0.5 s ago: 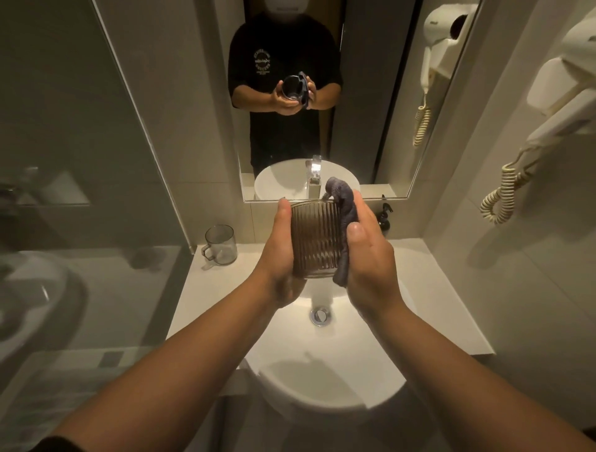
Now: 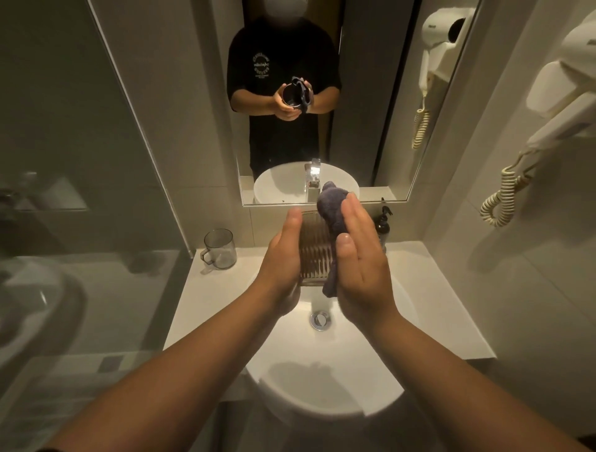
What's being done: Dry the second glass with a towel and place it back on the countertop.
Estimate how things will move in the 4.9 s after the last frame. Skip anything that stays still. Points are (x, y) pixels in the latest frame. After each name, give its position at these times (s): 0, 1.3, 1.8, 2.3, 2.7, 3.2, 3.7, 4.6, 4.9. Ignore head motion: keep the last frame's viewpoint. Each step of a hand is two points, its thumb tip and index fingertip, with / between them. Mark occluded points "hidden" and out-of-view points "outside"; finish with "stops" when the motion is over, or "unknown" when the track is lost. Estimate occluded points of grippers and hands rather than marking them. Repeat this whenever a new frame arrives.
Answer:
ribbed smoky glass: (315, 248) (295, 252) (283, 326) (282, 364) (278, 358) (243, 293) (251, 245) (253, 244) (250, 239)
dark gray towel: (332, 224) (376, 245) (357, 354) (325, 393) (345, 410) (345, 410) (345, 410) hidden hidden
left hand: (295, 207)/(328, 218) (261, 216)/(314, 232) (261, 291)/(285, 301) (273, 341)/(273, 328) (288, 377)/(260, 324) (247, 305)/(230, 278) (252, 253)/(248, 239) (252, 254)/(244, 258) (221, 255)/(225, 264)
right hand: (343, 231)/(343, 196) (380, 227)/(355, 218) (354, 345)/(343, 348) (310, 401)/(321, 352) (280, 397)/(280, 314) (241, 315)/(249, 269) (253, 258)/(257, 236) (261, 254)/(266, 241) (256, 250)/(259, 241)

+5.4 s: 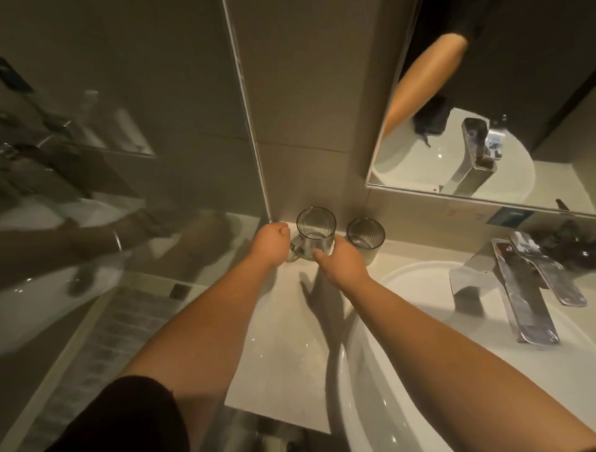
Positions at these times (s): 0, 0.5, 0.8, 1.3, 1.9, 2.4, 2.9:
left hand: (283, 229)/(286, 235) (300, 232)/(298, 222) (302, 231)/(303, 220) (302, 226)/(307, 222) (299, 237)/(307, 242) (348, 257)/(342, 239) (354, 255)/(354, 236)
right hand: (313, 247)/(326, 241) (314, 246)/(336, 226) (320, 242)/(334, 229) (323, 238)/(343, 213) (376, 242)/(376, 233) (363, 245)/(379, 234) (365, 244)/(376, 233)

